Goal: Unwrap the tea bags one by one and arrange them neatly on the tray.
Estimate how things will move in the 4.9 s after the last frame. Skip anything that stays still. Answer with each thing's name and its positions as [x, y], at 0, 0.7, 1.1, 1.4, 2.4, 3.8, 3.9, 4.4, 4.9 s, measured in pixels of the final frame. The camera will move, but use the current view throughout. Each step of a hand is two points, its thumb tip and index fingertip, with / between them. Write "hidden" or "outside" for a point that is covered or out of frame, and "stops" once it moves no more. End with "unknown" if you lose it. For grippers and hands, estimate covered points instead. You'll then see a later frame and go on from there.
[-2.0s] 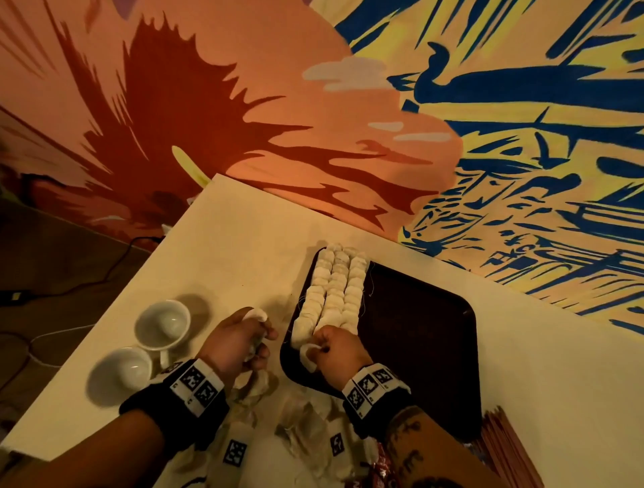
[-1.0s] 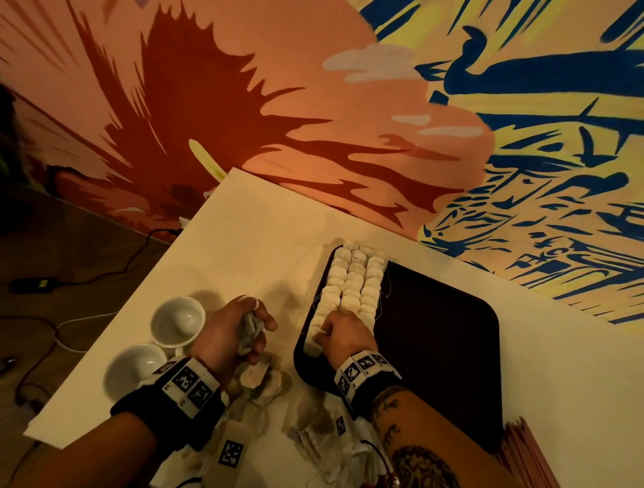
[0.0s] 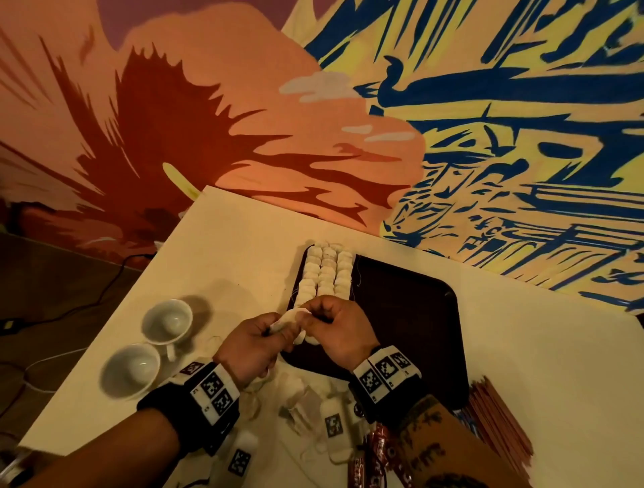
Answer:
white tea bag: [290, 319] [310, 350] [313, 339] stops
white tea bag: hidden [258, 326] [272, 322] [276, 318] [305, 319] [335, 350] [334, 349] stops
left hand: [298, 321]/[293, 337] [262, 331]/[264, 315] [277, 323]/[274, 319] [283, 317]/[283, 315] [305, 321]/[292, 305] [284, 347]/[287, 333] [286, 345]/[288, 333] [286, 344]/[289, 332] [229, 360]/[241, 343]
right hand: [298, 313]/[298, 314] [310, 338]/[311, 338] [314, 324]/[314, 322] [334, 307]/[340, 303] [300, 329]/[308, 325] [333, 338]/[336, 336] [333, 336]/[337, 334] [332, 334]/[339, 334] [332, 358]/[338, 356]

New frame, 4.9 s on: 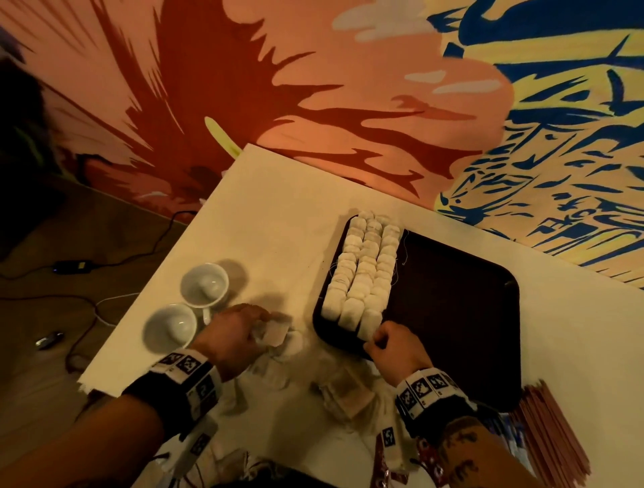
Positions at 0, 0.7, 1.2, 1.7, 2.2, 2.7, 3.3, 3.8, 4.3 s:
white tea bag: hidden hidden hidden hidden [271, 307] [297, 333] [339, 322] [363, 302] [366, 315]
left hand: [261, 332]/[274, 315] [243, 360]/[265, 328] [274, 348]/[276, 329] [277, 345]/[292, 328] [286, 312]/[286, 307] [290, 291]/[294, 291] [311, 278]/[309, 307] [322, 287]/[313, 300] [267, 271]/[264, 290]
right hand: [368, 340]/[374, 338] [364, 353]/[365, 348] [365, 352]/[365, 347] [364, 352]/[364, 347] [372, 336]/[365, 332] [287, 324]/[285, 324] [333, 309]/[333, 313] [370, 284]/[366, 289] [362, 300]/[365, 299]

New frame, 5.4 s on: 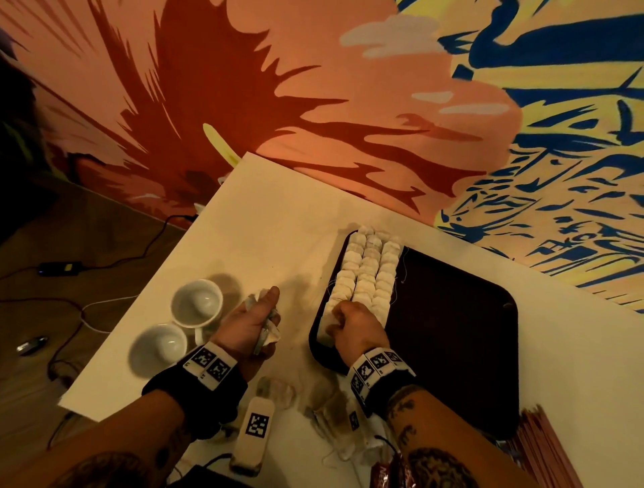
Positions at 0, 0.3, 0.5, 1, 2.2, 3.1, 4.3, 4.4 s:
white tea bag: [269, 331] [293, 321] [300, 319] [342, 304] [349, 340] [344, 342] [350, 338] [350, 338]
white tea bag: hidden hidden hidden hidden [263, 327] [271, 319] [372, 322] [379, 314]
left hand: [277, 288]/[271, 304] [291, 271]/[293, 304] [301, 278]/[300, 301] [322, 294]/[320, 308] [279, 317]/[280, 326] [289, 310]/[283, 322] [357, 309]/[362, 317] [352, 315]/[362, 318]
right hand: [331, 323]/[333, 311] [301, 304]/[304, 320] [304, 315]/[313, 323] [357, 313]/[362, 300] [351, 334]/[350, 331] [339, 351]/[347, 339] [381, 315]/[388, 317] [387, 312]/[394, 313]

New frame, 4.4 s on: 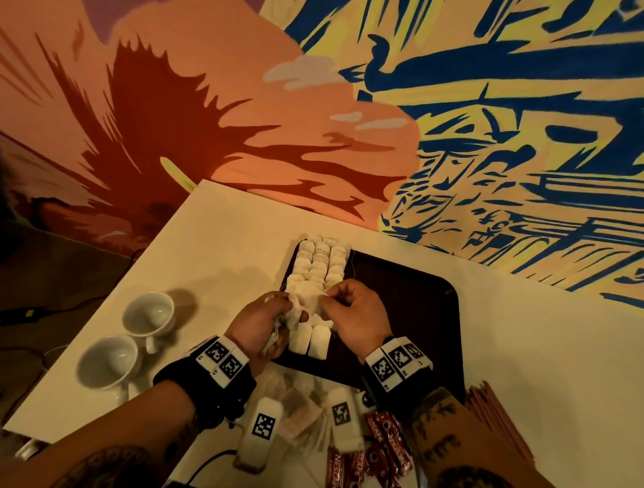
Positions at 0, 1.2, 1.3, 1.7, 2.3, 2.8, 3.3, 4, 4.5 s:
white tea bag: [309, 298] [319, 347] stops
white tea bag: [291, 313] [260, 318] [260, 316] [254, 306] [270, 306] [306, 309] [303, 343] stops
left hand: [289, 304]/[298, 305] [254, 311]/[256, 318] [250, 311]/[255, 314] [248, 299]/[250, 301] [266, 299]/[264, 298] [271, 300]/[275, 304] [238, 310]/[246, 316] [245, 303]/[256, 310] [240, 295]/[253, 306]
right hand: [319, 297]/[325, 297] [317, 340]/[316, 339] [316, 343]/[317, 343] [317, 347]/[321, 339] [310, 317]/[321, 316] [310, 294]/[311, 297] [299, 335]/[301, 334] [292, 346]/[302, 329] [294, 337]/[307, 315]

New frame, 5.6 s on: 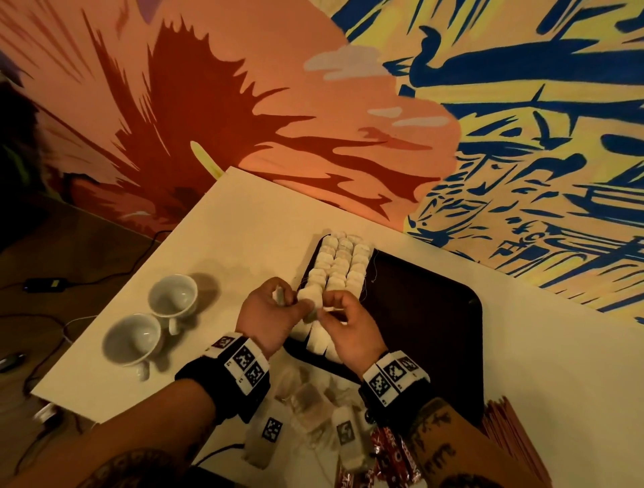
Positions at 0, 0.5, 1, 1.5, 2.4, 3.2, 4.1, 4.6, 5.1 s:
white tea bag: [310, 300] [315, 314] [307, 335] [302, 328] stops
white tea bag: [280, 296] [289, 309] [271, 322] [277, 317] hidden [331, 313] [347, 319] [353, 337] [337, 343]
left hand: [312, 303]/[292, 305] [311, 319]/[295, 321] [282, 329]/[275, 327] [286, 328]/[280, 322] [299, 325]/[294, 308] [327, 322]/[331, 298] [345, 316]/[348, 313] [294, 329]/[294, 315] [271, 342]/[283, 323]
right hand: [316, 308]/[320, 298] [310, 314]/[308, 312] [302, 329]/[300, 324] [297, 326]/[296, 323] [331, 350]/[345, 331] [330, 293]/[335, 296] [340, 327]/[344, 294] [348, 340]/[350, 334] [334, 348]/[342, 339]

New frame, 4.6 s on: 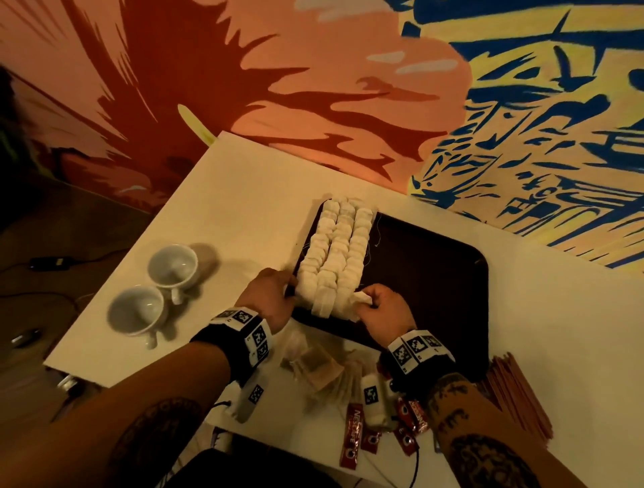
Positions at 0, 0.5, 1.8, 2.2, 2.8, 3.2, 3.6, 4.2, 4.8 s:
white tea bag: [357, 301] [341, 307] [336, 316] [336, 316] [336, 316] [336, 316] hidden hidden hidden
white tea bag: hidden [263, 350] [257, 323] [311, 272] [320, 279] [328, 276] [304, 303] stops
white tea bag: hidden hidden hidden [234, 312] [250, 301] [259, 294] [268, 287] [279, 287] [327, 280]
left hand: [297, 295]/[297, 281] [275, 309]/[286, 290] [210, 359]/[220, 352] [229, 305]/[240, 296] [309, 288]/[307, 292] [282, 271]/[288, 276] [269, 302]/[273, 280] [283, 283]/[280, 278] [320, 272]/[316, 257]
right hand: [353, 304]/[354, 298] [339, 312]/[347, 304] [257, 330]/[263, 326] [321, 266]/[314, 267] [310, 278]/[321, 278] [330, 266]/[331, 270] [306, 301]/[299, 298] [305, 278]/[309, 267] [331, 285]/[332, 283]

